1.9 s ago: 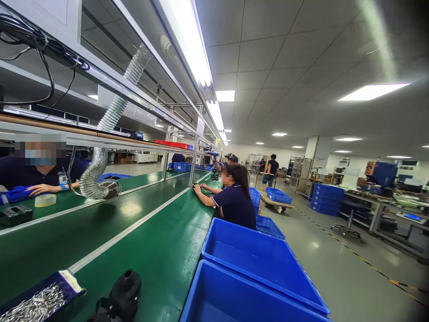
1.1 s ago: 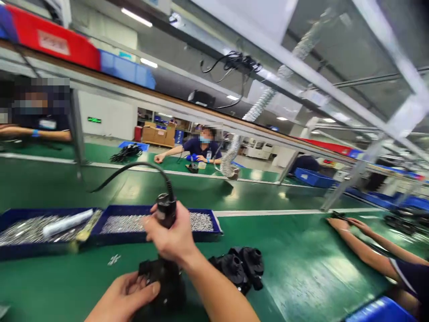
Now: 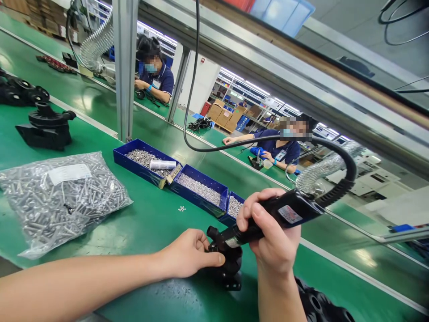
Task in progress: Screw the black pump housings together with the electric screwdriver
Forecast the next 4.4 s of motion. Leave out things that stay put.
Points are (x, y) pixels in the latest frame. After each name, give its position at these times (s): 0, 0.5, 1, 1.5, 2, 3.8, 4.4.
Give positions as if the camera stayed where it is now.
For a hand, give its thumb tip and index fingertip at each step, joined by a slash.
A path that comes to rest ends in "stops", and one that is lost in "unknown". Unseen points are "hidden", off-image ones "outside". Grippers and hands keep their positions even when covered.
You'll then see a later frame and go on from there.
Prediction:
black corded electric screwdriver: (269, 219) (266, 219) (263, 219) (269, 221) (287, 230) (323, 266) (320, 273)
black pump housing: (227, 262) (226, 262) (227, 265) (224, 265) (222, 259) hidden (218, 250)
left hand: (227, 261)/(206, 253) (226, 262)/(205, 251) (227, 260)/(206, 250) (229, 290)/(221, 234) (225, 283)/(222, 221) unknown
right hand: (254, 205)/(263, 199) (246, 203)/(256, 198) (241, 203)/(251, 200) (249, 205)/(257, 200) (270, 207)/(282, 205) (315, 259)/(282, 219) (305, 269)/(280, 228)

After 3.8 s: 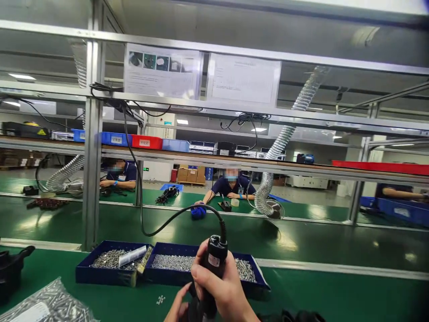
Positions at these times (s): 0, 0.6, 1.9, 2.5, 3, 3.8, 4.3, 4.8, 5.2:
black corded electric screwdriver: (213, 271) (213, 276) hidden (319, 312) (279, 260) (301, 260) (291, 262) (280, 264) (254, 255)
black pump housing: hidden (192, 320) outside outside outside outside outside outside outside

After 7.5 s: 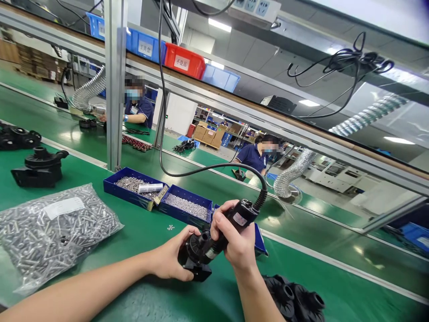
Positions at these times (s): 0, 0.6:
black corded electric screwdriver: (229, 228) (245, 225)
left hand: (192, 280)/(201, 241) (190, 270)/(197, 237)
right hand: (217, 213)/(223, 211) (222, 220)/(231, 223)

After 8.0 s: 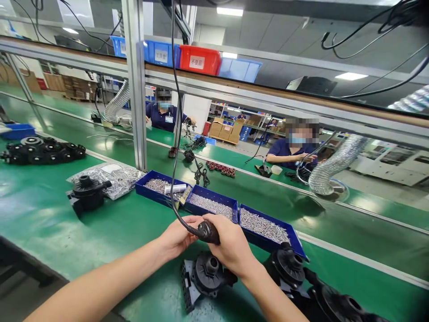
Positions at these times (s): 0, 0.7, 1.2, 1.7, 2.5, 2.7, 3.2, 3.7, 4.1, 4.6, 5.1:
black corded electric screwdriver: (208, 233) hidden hidden (243, 283) (244, 285) (245, 285) (238, 268) (230, 242) (223, 245) (267, 234) (275, 238)
black pump housing: (206, 279) (206, 279) (206, 279) (200, 275) (203, 277) (205, 276) (209, 269) (200, 267) stops
left hand: (208, 226)/(206, 225) (197, 243)/(206, 253) (194, 248)/(206, 256) (198, 260)/(204, 254) (200, 273)/(202, 260) (204, 278)/(202, 262) (211, 284)/(218, 258) (197, 225)/(196, 228) (167, 192)/(168, 194) (167, 187)/(162, 187) (165, 184)/(160, 183)

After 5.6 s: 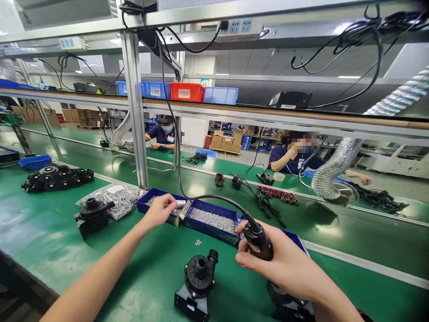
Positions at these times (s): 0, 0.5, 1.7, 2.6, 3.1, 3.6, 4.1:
black corded electric screwdriver: (257, 241) (247, 240) (266, 226) (249, 240) (268, 240) (244, 242) (232, 245)
black pump housing: (198, 284) (198, 284) (217, 284) (221, 309) (215, 299) (205, 288) (205, 290)
left hand: (177, 204)/(176, 208) (209, 278)/(202, 283) outside/(222, 261) (205, 249)/(208, 253) (212, 301)/(210, 298) (210, 317)/(213, 304) (225, 318)/(214, 304)
right hand: (236, 253)/(236, 237) (231, 252)/(239, 248) (239, 224)/(243, 217) (230, 226)/(236, 224) (253, 220)/(261, 219) (232, 226)/(240, 223) (219, 231)/(227, 226)

